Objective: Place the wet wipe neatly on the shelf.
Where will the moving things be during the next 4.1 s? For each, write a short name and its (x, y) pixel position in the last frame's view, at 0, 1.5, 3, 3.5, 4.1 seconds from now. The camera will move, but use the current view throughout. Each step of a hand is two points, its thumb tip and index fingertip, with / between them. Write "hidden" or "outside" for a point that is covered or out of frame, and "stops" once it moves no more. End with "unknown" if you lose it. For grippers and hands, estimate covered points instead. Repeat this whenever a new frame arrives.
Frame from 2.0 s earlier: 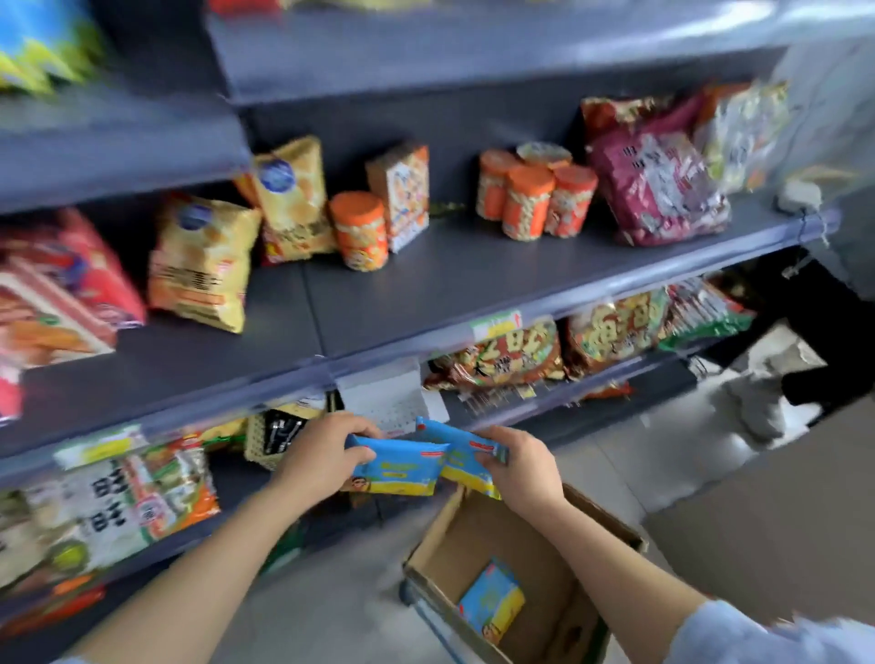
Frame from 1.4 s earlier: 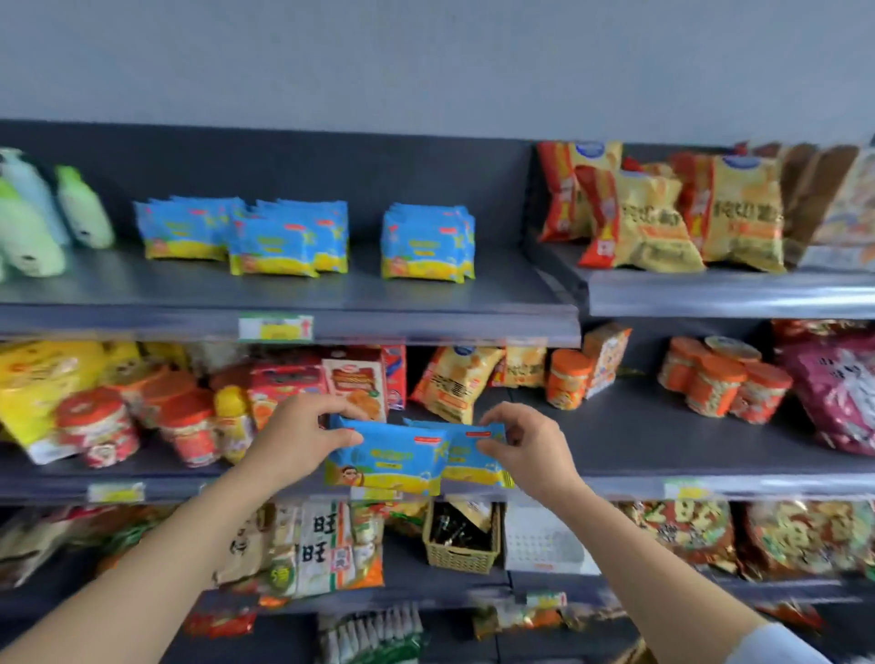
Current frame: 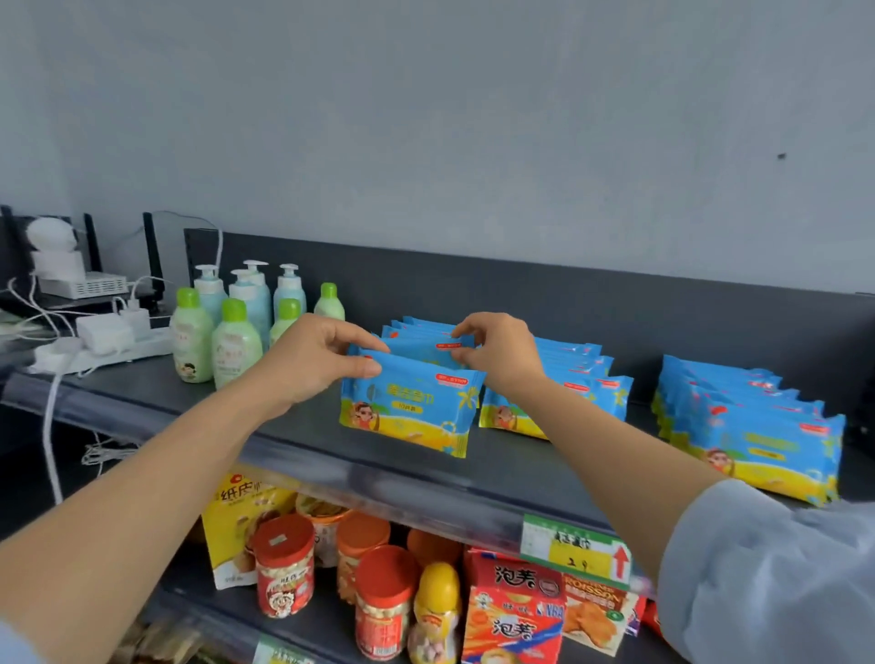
blue and yellow wet wipe pack: (410, 403) (410, 369) (417, 372) stops
blue and yellow wet wipe pack: (431, 350) (442, 354) (448, 361) stops
left hand: (376, 368)/(386, 348) (393, 341)/(405, 335) (729, 473)/(725, 442) outside unknown
right hand: (455, 347)/(455, 333) (466, 348)/(462, 338) (871, 566)/(873, 514) unknown

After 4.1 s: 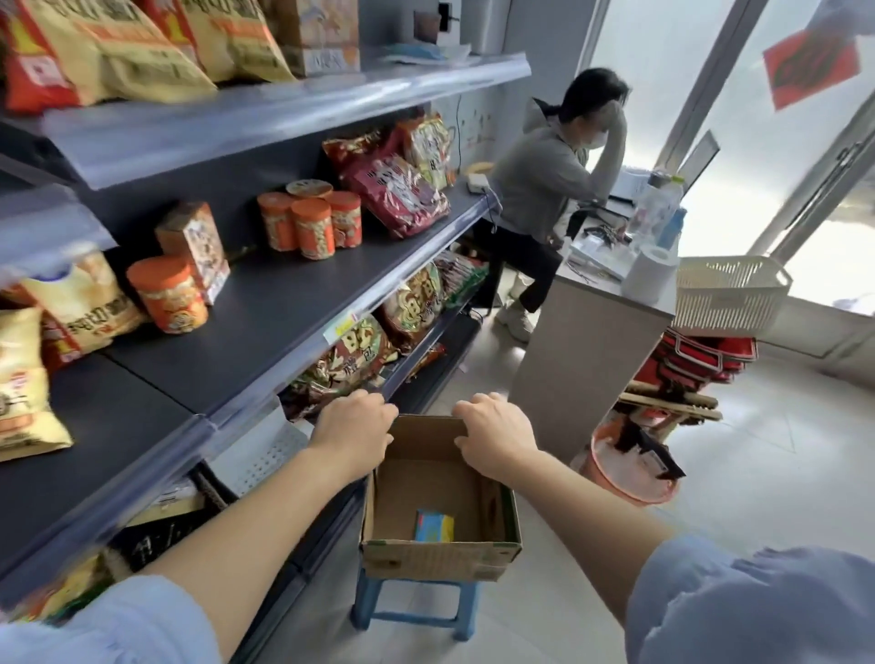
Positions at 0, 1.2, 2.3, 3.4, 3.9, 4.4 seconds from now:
blue and yellow wet wipe pack: (433, 527) (434, 527) (410, 450) outside hidden hidden
left hand: (394, 426)/(391, 412) (412, 522)/(406, 520) (372, 474)/(365, 472) outside unknown
right hand: (455, 431)/(453, 408) (435, 519)/(434, 499) (408, 445)/(402, 438) outside unknown

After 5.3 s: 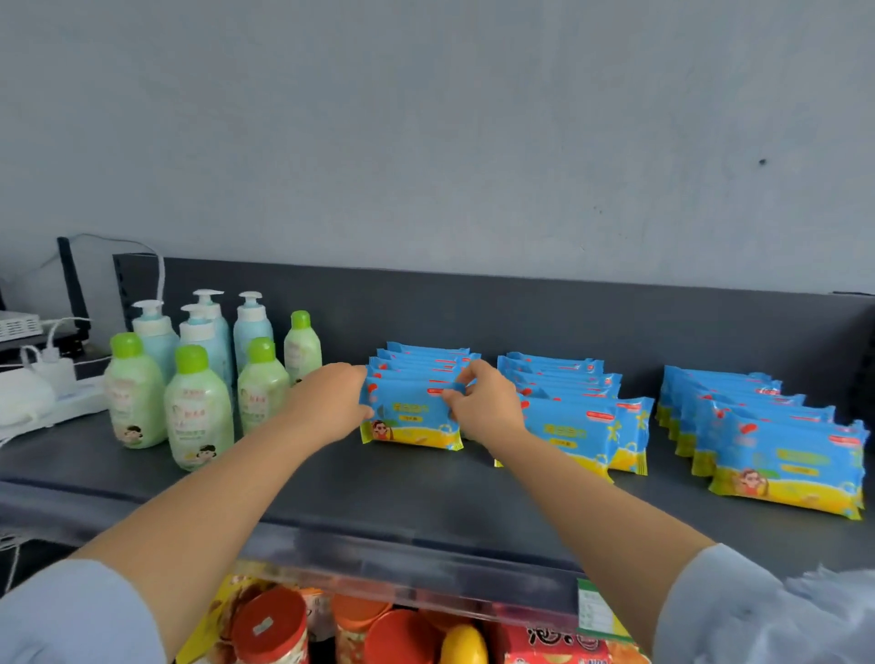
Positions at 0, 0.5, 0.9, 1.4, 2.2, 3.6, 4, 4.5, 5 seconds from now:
left hand: (373, 404)/(362, 380) (389, 416)/(388, 350) (394, 431)/(392, 343) (394, 434)/(372, 338) (402, 430)/(410, 347) (401, 423)/(407, 341) (393, 422)/(398, 342) (397, 424)/(407, 345) (384, 423)/(360, 334)
right hand: (444, 387)/(457, 382) (432, 421)/(450, 364) (442, 426)/(457, 369) (447, 428)/(457, 350) (447, 425)/(452, 348) (433, 406)/(448, 342) (422, 408)/(437, 339) (435, 426)/(443, 358) (424, 401)/(449, 345)

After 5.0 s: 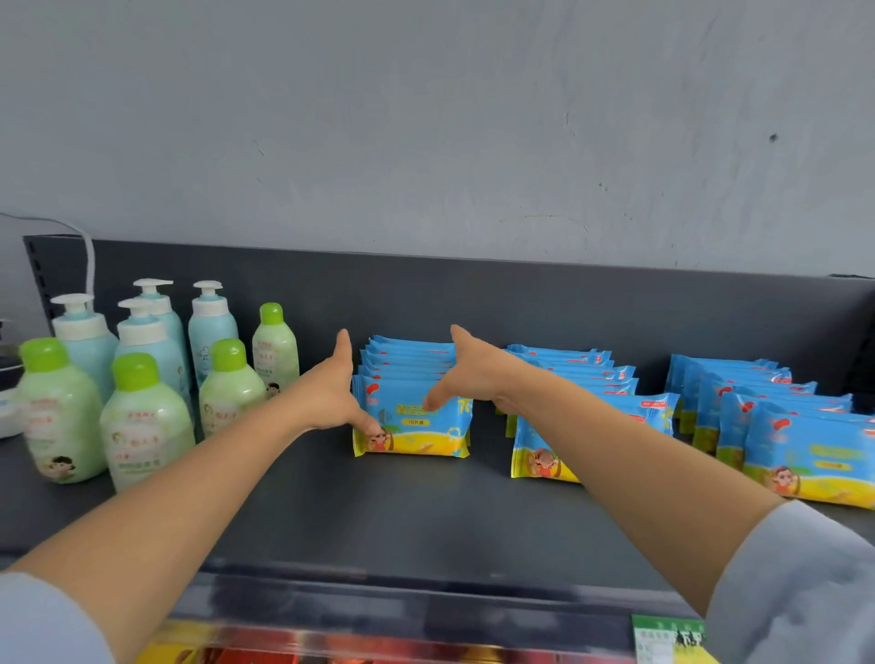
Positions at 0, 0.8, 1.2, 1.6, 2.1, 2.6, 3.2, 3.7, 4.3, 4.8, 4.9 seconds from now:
left hand: (379, 432)/(345, 330) (380, 438)/(378, 351) (373, 437)/(386, 341) (370, 429)/(389, 349) (463, 414)/(466, 332) (572, 469)/(575, 375) (587, 464)/(548, 347) (581, 453)/(543, 341) (582, 439)/(520, 345) (624, 429)/(527, 335) (626, 408)/(521, 332)
right hand: (428, 407)/(450, 340) (431, 428)/(451, 351) (433, 441)/(431, 356) (432, 440)/(429, 360) (499, 415)/(510, 319) (611, 475)/(617, 371) (630, 453)/(650, 389) (616, 450)/(617, 377) (610, 437)/(613, 347) (604, 429)/(603, 340) (606, 431)/(603, 338)

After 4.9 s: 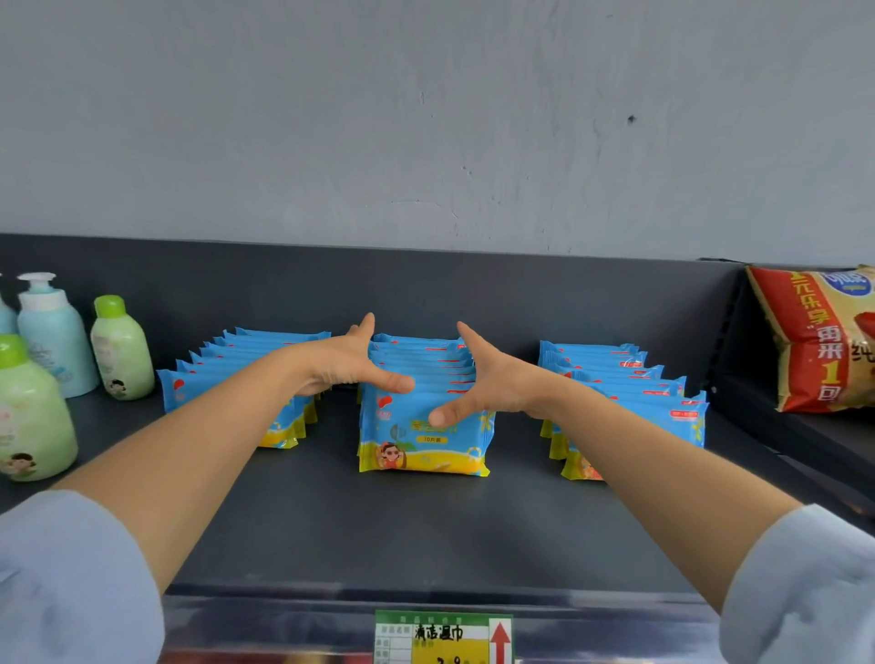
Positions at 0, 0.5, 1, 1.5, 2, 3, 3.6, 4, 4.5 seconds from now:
left hand: (417, 397)/(375, 321) (427, 403)/(394, 329) (402, 445)/(403, 341) (408, 449)/(412, 346) (414, 441)/(412, 344) (452, 415)/(464, 358) (505, 406)/(510, 345) (611, 453)/(592, 381) (621, 460)/(602, 350)
right hand: (425, 421)/(456, 325) (439, 430)/(459, 335) (437, 423)/(457, 332) (451, 453)/(449, 364) (463, 441)/(459, 346) (460, 398)/(458, 367) (530, 386)/(532, 340) (640, 458)/(650, 361) (659, 467)/(660, 357)

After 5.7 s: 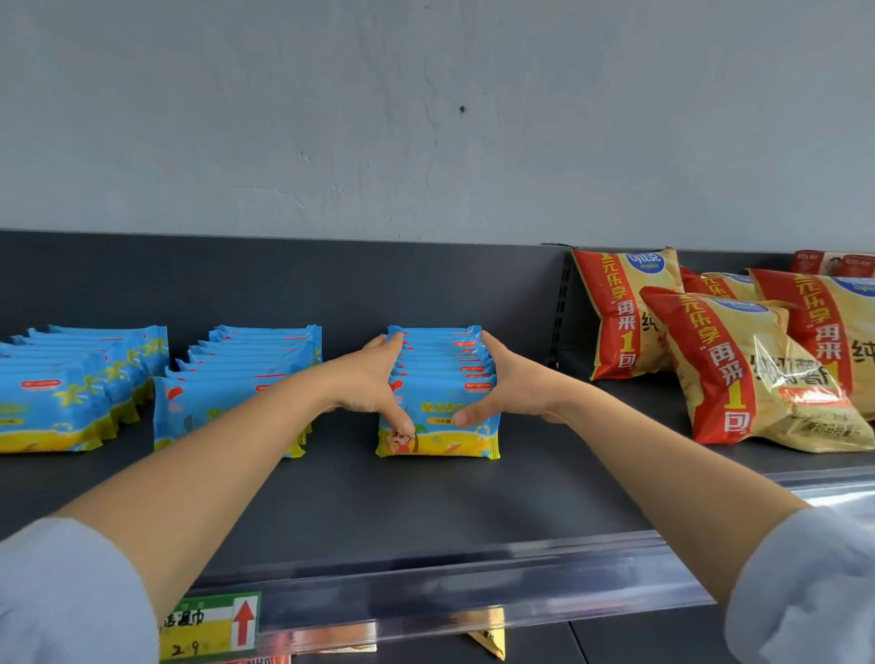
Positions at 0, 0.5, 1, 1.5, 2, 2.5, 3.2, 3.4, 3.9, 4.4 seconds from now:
left hand: (415, 432)/(400, 335) (422, 431)/(394, 326) (429, 402)/(396, 321) (426, 404)/(395, 323) (431, 399)/(400, 323) (438, 435)/(432, 340) (387, 344)/(398, 340) (387, 344)/(403, 338) (395, 341)/(409, 344) (441, 426)/(433, 345)
right hand: (461, 425)/(467, 345) (453, 412)/(470, 333) (447, 356)/(477, 324) (441, 340)/(476, 316) (441, 341)/(463, 317) (450, 443)/(438, 343) (481, 326)/(470, 335) (472, 328)/(463, 339) (463, 324)/(458, 336) (464, 430)/(444, 335)

